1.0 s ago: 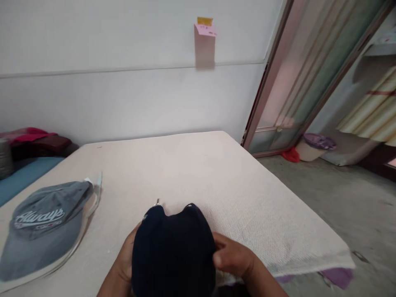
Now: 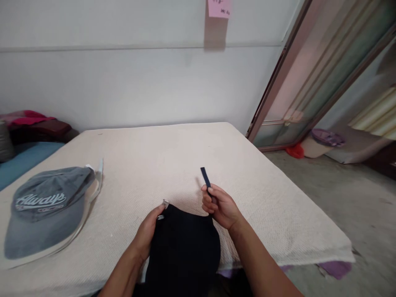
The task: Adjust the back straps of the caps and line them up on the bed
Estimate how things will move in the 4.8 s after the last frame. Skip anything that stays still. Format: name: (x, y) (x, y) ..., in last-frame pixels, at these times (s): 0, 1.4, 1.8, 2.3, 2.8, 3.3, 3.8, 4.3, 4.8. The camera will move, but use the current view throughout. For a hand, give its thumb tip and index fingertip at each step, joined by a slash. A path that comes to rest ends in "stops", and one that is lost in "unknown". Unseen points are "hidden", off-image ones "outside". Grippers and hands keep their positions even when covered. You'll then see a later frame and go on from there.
navy baseball cap: (184, 250) (190, 263) (192, 268) (190, 273) stops
left hand: (167, 207)/(173, 205) (182, 215)/(186, 216) (185, 220)/(187, 224) (185, 222)/(188, 230) (186, 223)/(188, 230) (186, 225)/(188, 234) (186, 227)/(189, 232) (184, 224)/(187, 222) (183, 221)/(188, 223)
right hand: (209, 188)/(204, 189) (198, 212)/(199, 216) (196, 218)/(195, 224) (198, 222)/(194, 224) (195, 223)/(195, 229) (196, 227)/(195, 230) (196, 227)/(195, 229) (195, 216)/(195, 218) (191, 218)/(193, 222)

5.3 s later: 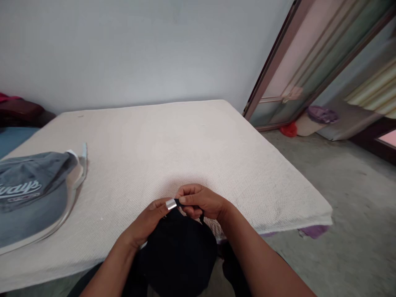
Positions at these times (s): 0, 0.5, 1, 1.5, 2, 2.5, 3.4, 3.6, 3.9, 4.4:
navy baseball cap: (179, 252) (179, 254) (179, 257) (178, 254) (179, 253) (179, 253) (179, 253) (180, 254) (181, 255) (181, 243)
left hand: (176, 202)/(183, 207) (176, 204)/(182, 213) (177, 210)/(182, 211) (176, 207)/(166, 207) (172, 200)/(174, 208) (170, 199)/(169, 207) (167, 199)/(169, 207) (165, 196)/(171, 204) (168, 203)/(166, 209) (160, 201)/(161, 199)
right hand: (180, 201)/(180, 203) (180, 206)/(180, 205) (179, 207)/(172, 204) (176, 206)/(173, 204) (176, 208)/(168, 200) (182, 201)/(186, 204) (178, 202)/(179, 204) (179, 202)/(174, 196) (178, 201)/(173, 201) (196, 196)/(186, 191)

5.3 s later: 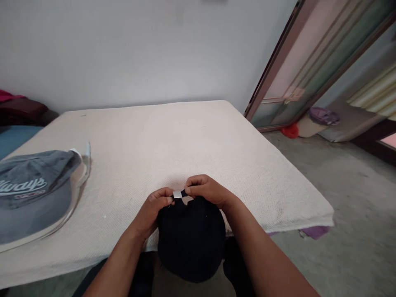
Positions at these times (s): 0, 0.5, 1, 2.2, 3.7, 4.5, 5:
navy baseball cap: (191, 240) (192, 240) (192, 242) (194, 238) (194, 246) stops
left hand: (174, 199)/(172, 202) (172, 192)/(173, 203) (175, 197)/(175, 204) (177, 198)/(170, 202) (174, 198)/(173, 203) (178, 208)/(181, 206) (182, 202)/(178, 212)
right hand: (186, 192)/(189, 195) (185, 192)/(188, 196) (184, 193)/(188, 198) (195, 179)/(193, 183) (186, 206)/(187, 205) (188, 207)/(186, 205) (188, 205)/(189, 206)

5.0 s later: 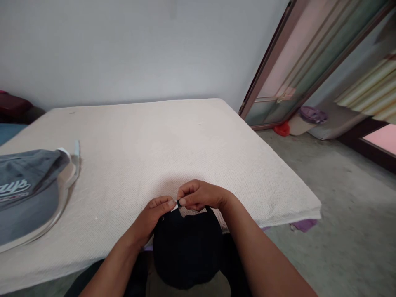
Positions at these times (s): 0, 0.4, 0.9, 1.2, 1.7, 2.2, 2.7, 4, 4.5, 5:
navy baseball cap: (187, 247) (174, 234) (186, 204) (160, 179) (168, 148) (236, 128) stops
gray "Always" baseball cap: (27, 191) (27, 191) (27, 191) (27, 191) (27, 191) (27, 191) (27, 191) (27, 191) outside outside
left hand: (175, 202)/(171, 211) (151, 185)/(155, 190) (159, 193)/(164, 189) (129, 176)/(133, 163) (132, 170)/(145, 164) (148, 174)/(153, 169) (131, 180)/(130, 180) outside (12, 231)/outside (4, 199)/outside
right hand: (181, 204)/(183, 205) (187, 187)/(186, 196) (202, 160)/(202, 162) (199, 165)/(191, 173) (206, 159)/(202, 158) (258, 133)/(254, 133) (256, 154)/(256, 151) unknown

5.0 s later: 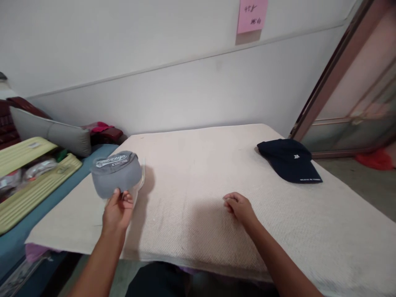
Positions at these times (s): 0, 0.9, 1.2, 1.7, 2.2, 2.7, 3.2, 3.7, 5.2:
gray "Always" baseball cap: (116, 173) (225, 233) (221, 235) (224, 243) (225, 247) (226, 252) (224, 253) (225, 252) (225, 255)
left hand: (121, 190)/(120, 192) (187, 204)/(195, 204) (190, 211)/(190, 205) (203, 222)/(208, 205) (208, 204)/(210, 202) (209, 207)/(212, 207) (206, 201)/(211, 208) (206, 201)/(207, 209) (209, 204)/(209, 218)
right hand: (226, 200)/(225, 199) (238, 225)/(227, 210) (250, 199)/(236, 200) (243, 209)/(240, 204) (241, 187)/(232, 187) (225, 201)/(224, 200) (220, 200)/(219, 201) (215, 200)/(216, 205) (216, 205)/(218, 211)

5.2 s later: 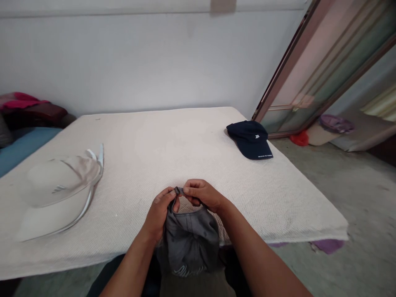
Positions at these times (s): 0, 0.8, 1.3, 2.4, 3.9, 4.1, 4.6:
left hand: (177, 190)/(177, 205) (182, 195)/(184, 205) (183, 197)/(183, 206) (186, 200)/(182, 209) (184, 200)/(182, 203) (184, 200)/(181, 199) (185, 199)/(183, 198)
right hand: (185, 190)/(187, 196) (186, 196)/(180, 192) (185, 198)/(184, 196) (186, 198)/(185, 194) (184, 199)/(184, 195) (186, 193)/(186, 190) (190, 190)/(191, 184)

